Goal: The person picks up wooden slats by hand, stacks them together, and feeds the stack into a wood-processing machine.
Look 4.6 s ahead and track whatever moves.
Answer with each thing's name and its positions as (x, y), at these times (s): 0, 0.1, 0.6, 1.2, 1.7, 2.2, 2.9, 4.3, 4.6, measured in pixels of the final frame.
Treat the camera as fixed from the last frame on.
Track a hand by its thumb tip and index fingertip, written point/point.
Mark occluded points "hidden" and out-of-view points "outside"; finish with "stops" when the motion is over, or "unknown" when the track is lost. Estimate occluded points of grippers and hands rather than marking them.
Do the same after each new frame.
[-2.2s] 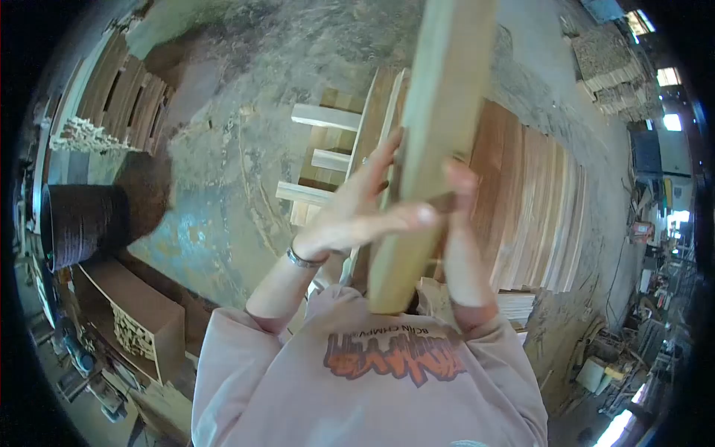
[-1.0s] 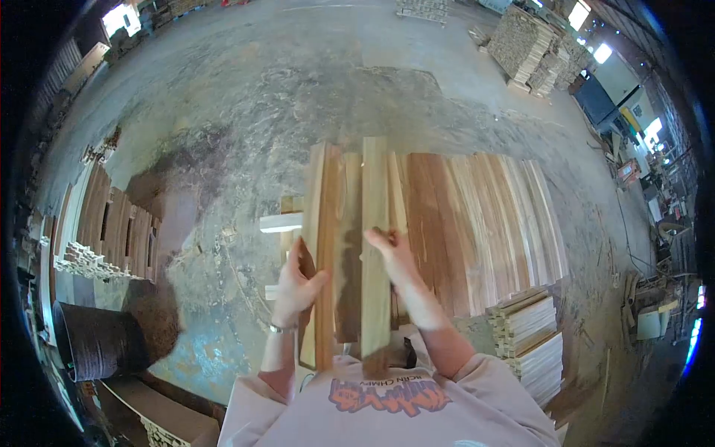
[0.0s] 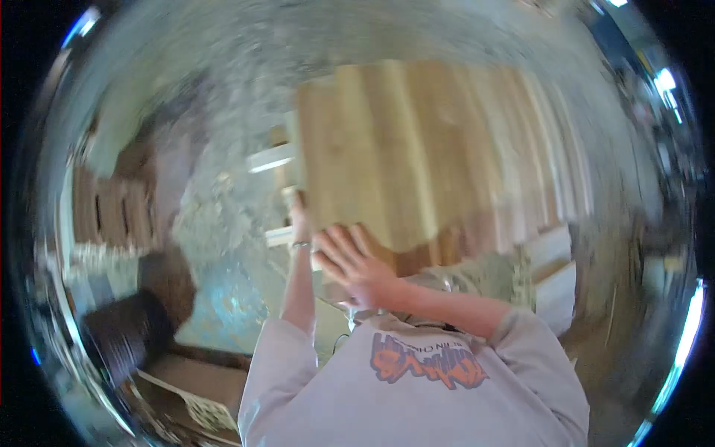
bundle of wooden slats: (324, 173) (351, 168) (529, 286) hidden hidden hidden hidden hidden hidden
bundle of pale wooden slats: hidden hidden (549, 266) (549, 266) (549, 259) (550, 257) (552, 258) (537, 422) (504, 424)
bundle of pale wooden slats: hidden hidden (551, 289) (551, 289) (551, 289) (551, 289) (554, 281) (531, 414) (531, 414)
left hand: (314, 205)/(293, 192) (316, 221)/(296, 207) (365, 328)/(354, 318) (538, 277)/(538, 262) (541, 274)/(550, 251) (544, 272)/(555, 251) (557, 268)/(552, 249) (557, 422)/(550, 432) (525, 422)/(512, 440)
right hand: (340, 301)/(319, 254) (344, 303)/(324, 262) (521, 334)/(517, 317) (528, 295)/(519, 303) (533, 275)/(528, 285) (530, 291)/(526, 308) (554, 272)/(552, 290) (534, 404)/(530, 419) (515, 425)/(507, 432)

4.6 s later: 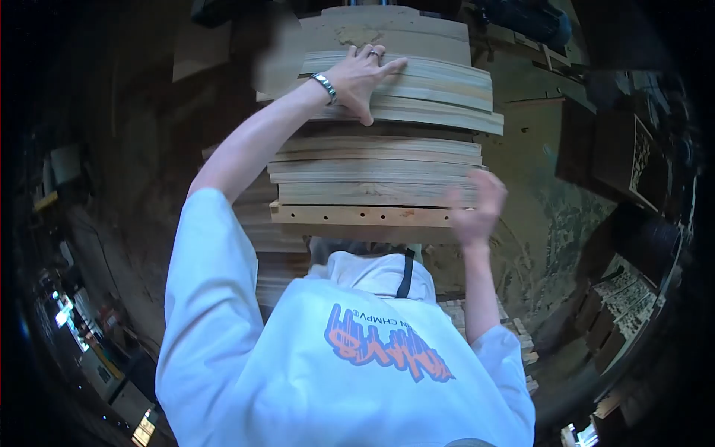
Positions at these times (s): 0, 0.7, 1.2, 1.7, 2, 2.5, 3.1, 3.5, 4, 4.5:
bundle of pale wooden slats: (397, 89) (380, 90) stops
bundle of pale wooden slats: (377, 173) (368, 168) stops
left hand: (370, 116)/(403, 61) (267, 189)/(271, 182) (267, 178)/(271, 173) (267, 157)/(268, 152) (266, 158)/(273, 152) (258, 144)/(269, 139) (263, 108)/(272, 109) (261, 104)/(269, 105) (261, 94)/(268, 99) (283, 101)/(271, 92)
right hand: (447, 196)/(466, 177) (480, 198)/(473, 192) (478, 175)/(474, 175) (480, 152)/(476, 158) (487, 148)/(480, 150) (484, 138)/(477, 137) (491, 113)/(479, 114) (481, 113)/(474, 114) (482, 91)/(475, 93) (477, 118)/(476, 116)

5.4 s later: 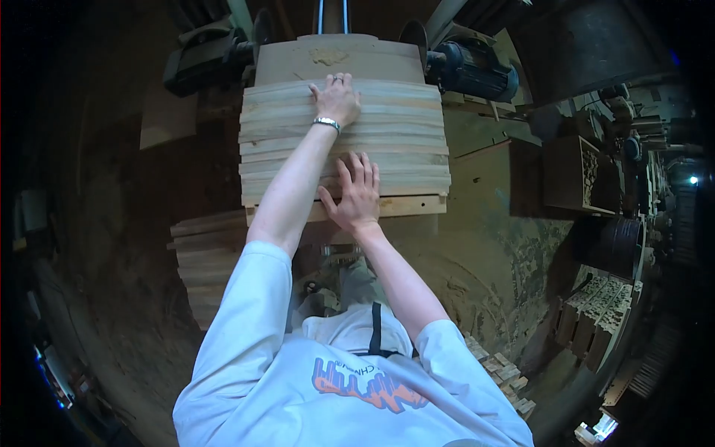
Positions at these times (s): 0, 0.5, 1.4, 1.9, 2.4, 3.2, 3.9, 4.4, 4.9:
bundle of pale wooden slats: (342, 106) (339, 101) (329, 97) (325, 99) (348, 235) (365, 327) (370, 317) (390, 404) outside
bundle of pale wooden slats: (344, 165) (348, 164) (333, 158) (334, 159) (357, 287) (371, 360) (379, 357) (347, 344) (343, 405)
sliding saw table with wooden fence: (342, 125) (343, 123) (329, 122) (329, 124) (350, 262) (369, 349) stops
left hand: (357, 93)/(347, 76) (350, 81)/(338, 65) (345, 80)/(337, 59) (340, 77)/(331, 58) (358, 252)/(347, 232) (304, 366)/(297, 359) (360, 334)/(380, 302) (393, 427)/(385, 382) outside
right hand: (323, 189)/(342, 161) (323, 188)/(341, 158) (326, 175)/(338, 148) (323, 180)/(335, 150) (344, 311)/(358, 288) (418, 342)/(430, 330) (390, 377)/(393, 351) (383, 358)/(377, 341) (335, 397)/(314, 386)

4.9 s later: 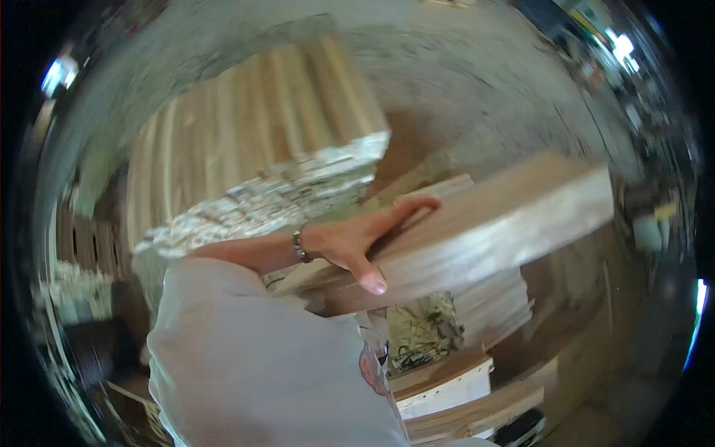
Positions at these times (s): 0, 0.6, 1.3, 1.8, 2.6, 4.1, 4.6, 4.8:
bundle of pale wooden slats: (464, 237) (135, 325) (181, 217) (176, 194) (176, 194) (176, 194) hidden hidden
bundle of pale wooden slats: (453, 352) (488, 316) (219, 199) (99, 231) (97, 235) (154, 300) hidden hidden
left hand: (383, 300)/(439, 216) (105, 367)/(89, 322) (135, 227)/(147, 218) (90, 250)/(100, 226) (118, 235)/(117, 207) (198, 318)/(197, 312) (386, 298)/(381, 290) (452, 298)/(449, 288)
right hand: (473, 377)/(485, 380) (414, 325)/(432, 305) (192, 261)/(230, 235) (97, 226)/(113, 210) (112, 243)/(127, 221) (282, 373)/(288, 357) (447, 351)/(442, 352) (462, 351)/(456, 364)

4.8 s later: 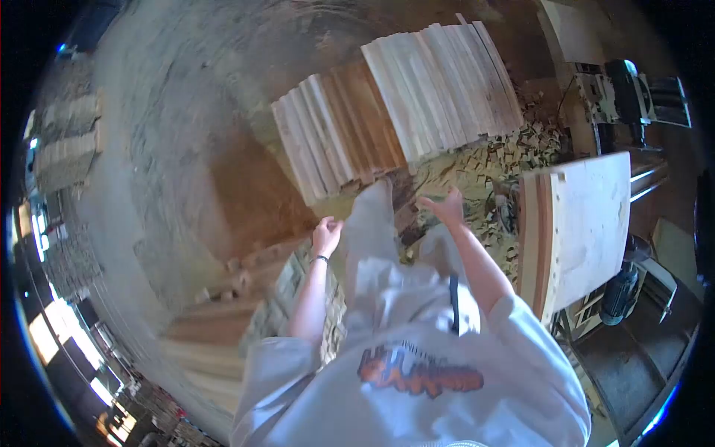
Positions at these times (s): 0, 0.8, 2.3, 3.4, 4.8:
bundle of mixed-tone wooden slats: (318, 136) (373, 112) (352, 118) (320, 152) (594, 226)
bundle of mixed-tone wooden slats: (363, 118) (414, 126) (400, 116) (529, 135) (544, 227)
left hand: (341, 221)/(332, 218) (405, 129)/(374, 131) (376, 118)/(336, 108) (340, 157)/(322, 118) (597, 161)/(601, 149)
right hand: (419, 200)/(447, 189) (398, 151)/(422, 146) (392, 139)/(421, 119) (546, 195)/(573, 144) (552, 322)/(546, 314)

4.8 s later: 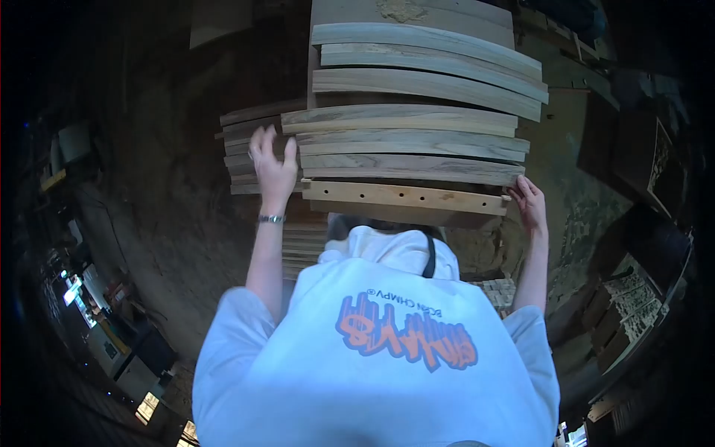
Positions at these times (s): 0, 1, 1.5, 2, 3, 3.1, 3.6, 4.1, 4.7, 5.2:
left hand: (300, 137)/(289, 125) (301, 144)/(305, 148) (300, 152)/(303, 147) (290, 138)/(297, 130) (298, 130)/(301, 124) (296, 128)/(301, 121) (295, 94)/(299, 93) (294, 86)/(301, 81) (298, 109)/(302, 106) (291, 88)/(304, 86)
right hand: (520, 178)/(513, 173) (528, 157)/(519, 152) (517, 170)/(510, 166) (515, 165)/(509, 165) (517, 149)/(511, 146) (518, 147)/(510, 146) (520, 115)/(517, 116) (522, 113)/(525, 105) (521, 120)/(517, 123) (551, 96)/(544, 96)

